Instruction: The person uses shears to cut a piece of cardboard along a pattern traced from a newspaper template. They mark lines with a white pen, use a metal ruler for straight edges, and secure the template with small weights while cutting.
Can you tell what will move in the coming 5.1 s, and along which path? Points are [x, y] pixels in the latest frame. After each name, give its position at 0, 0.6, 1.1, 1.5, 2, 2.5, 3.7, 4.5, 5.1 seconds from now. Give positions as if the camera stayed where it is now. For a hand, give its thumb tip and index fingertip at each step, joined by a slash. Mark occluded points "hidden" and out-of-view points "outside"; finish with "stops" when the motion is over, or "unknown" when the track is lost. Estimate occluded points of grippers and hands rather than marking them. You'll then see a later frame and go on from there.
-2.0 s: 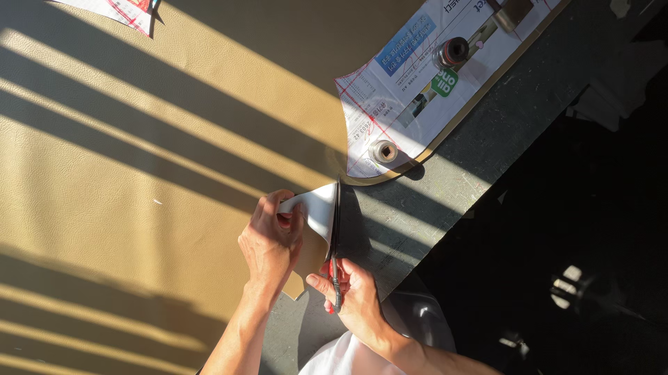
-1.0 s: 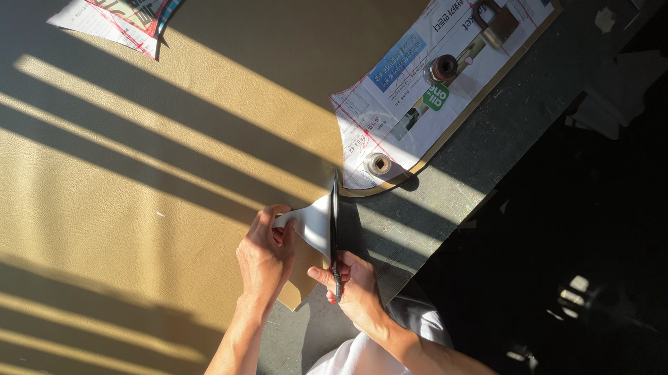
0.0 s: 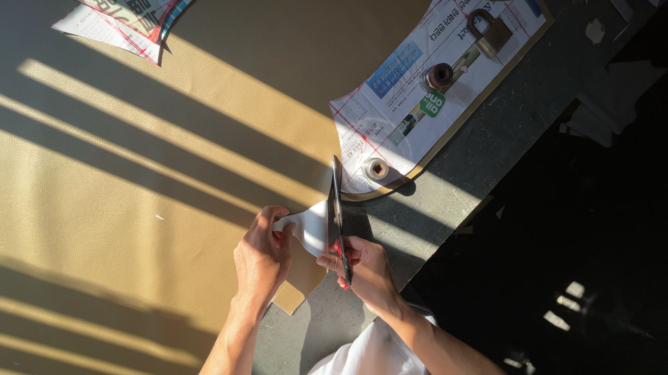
black shears with red handle: [339, 222] [341, 207] [344, 192] [346, 186] [347, 172] [347, 155] [530, 59] outside outside
large tan sheet: [172, 171] [170, 171] [167, 171] [167, 171] [165, 171] [166, 172] [232, 106] outside outside
left hand: [290, 226]/[283, 212] [291, 224]/[282, 211] [289, 223]/[282, 210] [289, 223]/[282, 210] [288, 221]/[281, 209] [290, 219]/[284, 207] [342, 213]/[320, 205] [460, 99]/[427, 99] outside
right hand: [318, 261]/[327, 254] [321, 243]/[332, 238] [329, 229]/[339, 229] [331, 222]/[344, 220] [335, 208]/[347, 206] [336, 189]/[355, 192] [549, 103]/[536, 99] outside outside

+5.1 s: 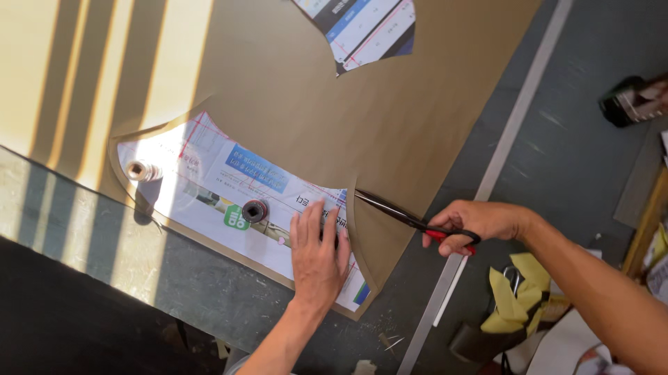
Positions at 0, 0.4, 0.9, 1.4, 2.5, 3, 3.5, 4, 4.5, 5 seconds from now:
black shears with red handle: [421, 225] [433, 180] [432, 174] [433, 175] [421, 183] [408, 188] [392, 190] [376, 193] [369, 192] [365, 187]
left hand: [342, 231]/[334, 208] [353, 226]/[348, 198] [354, 226]/[353, 197] [355, 227]/[352, 197] [357, 224]/[348, 201] [355, 224]/[345, 207] [354, 225]/[343, 208] [351, 226]/[340, 208] [353, 226]/[340, 207] [255, 163]/[241, 150]
right hand: [442, 256]/[429, 250] [467, 208]/[447, 197] [460, 206]/[442, 187] [461, 206]/[453, 187] [443, 219]/[440, 199] [430, 226]/[432, 205] [413, 231]/[413, 210] [395, 234]/[401, 217] [381, 234]/[390, 217] [375, 227]/[385, 212]

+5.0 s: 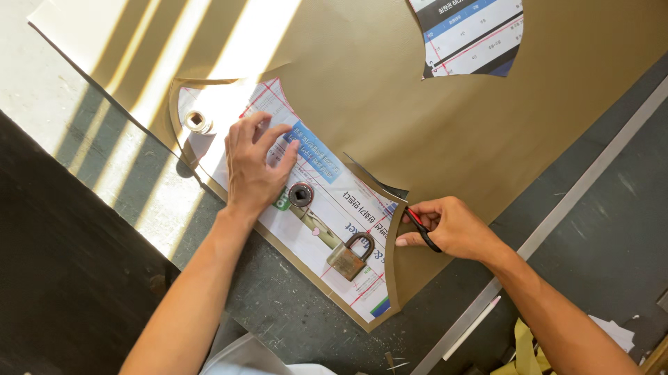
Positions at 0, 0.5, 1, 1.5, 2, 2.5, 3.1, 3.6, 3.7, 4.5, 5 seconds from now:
black shears with red handle: [397, 200] [384, 190] [373, 180] [360, 170] [351, 162] [339, 159] [326, 151] [314, 148] [311, 148] [298, 130] [372, 248]
left hand: [298, 146]/[289, 129] [311, 157]/[289, 110] [313, 158]/[288, 102] [312, 160]/[280, 96] [311, 161]/[280, 97] [312, 160]/[281, 94] [313, 160]/[282, 94] [311, 160]/[281, 94] [310, 160]/[281, 94] [310, 158]/[282, 96] [308, 143]/[279, 88]
right hand: [398, 243]/[408, 231] [380, 230]/[389, 213] [368, 222]/[375, 207] [355, 212]/[363, 203] [344, 205]/[358, 196] [325, 193]/[341, 190] [308, 185]/[322, 184] [292, 179]/[305, 181] [287, 176]/[300, 181] [269, 153]/[285, 158] [337, 275]/[351, 268]

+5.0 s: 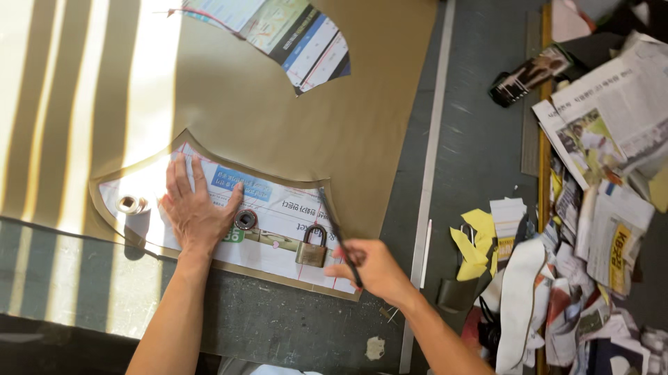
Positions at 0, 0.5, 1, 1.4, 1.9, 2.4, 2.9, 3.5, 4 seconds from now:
black shears with red handle: [339, 237] [380, 299] [393, 323] [433, 320] [438, 331] stops
brass padlock: [312, 248] [312, 248] [326, 243] [343, 262] [386, 317] [388, 297] [386, 299] [403, 295] [403, 295]
silver metal socket: [130, 204] [130, 204] [130, 204] [130, 204] [130, 204] [130, 204] [130, 204] [130, 204] [361, 220]
newspaper template with green logo: [238, 214] [238, 214] [238, 214] [238, 214] [238, 214] [260, 226] [290, 295] [284, 308] [305, 316]
tan cut-out piece with white backing: [238, 217] [238, 217] [238, 217] [238, 217] [238, 217] [257, 226] [287, 292] [285, 303] [301, 312]
left hand: [242, 188]/[194, 156] [235, 192]/[208, 161] [326, 268]/[334, 238] [342, 296]/[359, 268] [378, 324]/[378, 284] [358, 303]/[367, 284] outside outside [314, 331]/[293, 298]
right hand: [326, 271]/[333, 262] [355, 322]/[361, 319] [367, 339]/[372, 338] [405, 348]/[431, 345] [397, 354]/[411, 311] [390, 330]/[405, 301] [380, 325]/[390, 297] [233, 300]/[237, 253] [348, 223]/[360, 211]

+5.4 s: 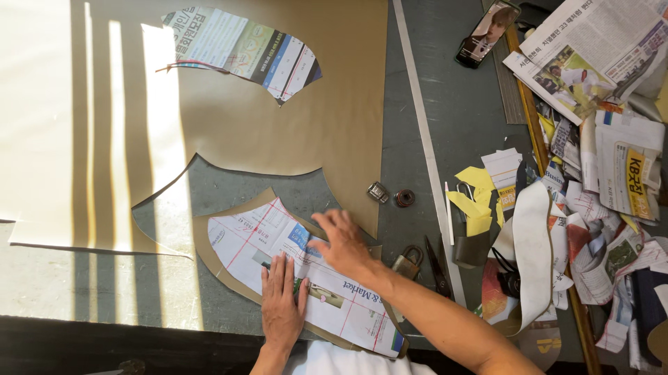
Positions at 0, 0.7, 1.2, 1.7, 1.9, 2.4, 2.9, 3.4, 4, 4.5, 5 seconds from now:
silver metal socket: [378, 193] [407, 175] stops
newspaper template with green logo: [303, 273] [289, 191] [269, 87] stops
tan cut-out piece with white backing: [297, 276] [297, 276] [296, 267] [269, 257] [255, 255] [264, 262] [259, 260] [258, 260] [257, 258] [257, 259] [251, 257]
left hand: [306, 282]/[288, 259] [255, 187]/[256, 190] [360, 232]/[362, 235] [292, 265]/[287, 239] [247, 234]/[239, 216] [257, 226]/[254, 214] [254, 220]/[260, 210] [249, 224]/[260, 209] [250, 222]/[261, 209] [253, 220]/[262, 210] [288, 231]/[284, 209]
right hand: [310, 245]/[314, 216] [395, 184]/[404, 166] [371, 268]/[376, 248] [322, 240]/[320, 234] [299, 266]/[290, 241] [303, 283]/[297, 259] stops

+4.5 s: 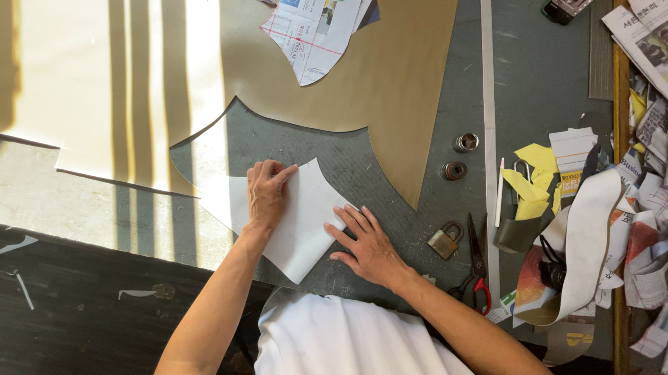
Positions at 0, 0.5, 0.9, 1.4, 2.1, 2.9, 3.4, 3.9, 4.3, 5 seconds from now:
black shears with red handle: [478, 268] [478, 268] [478, 268] [480, 256] [482, 263] [384, 273] [374, 270] [377, 271] [379, 268] [376, 273]
left hand: [285, 178]/[296, 168] [322, 196]/[320, 172] [328, 196]/[317, 169] [335, 199]/[317, 167] [342, 202]/[318, 166] [351, 213]/[316, 170] [354, 215]/[314, 169] stops
right hand: [332, 259]/[326, 227] [333, 256]/[329, 226] [428, 223]/[437, 206] [480, 257]/[489, 245] [467, 298]/[490, 277] [369, 305]/[378, 295] [356, 294]/[371, 295] [362, 299]/[371, 297] [360, 301]/[380, 296] [359, 303]/[373, 302]

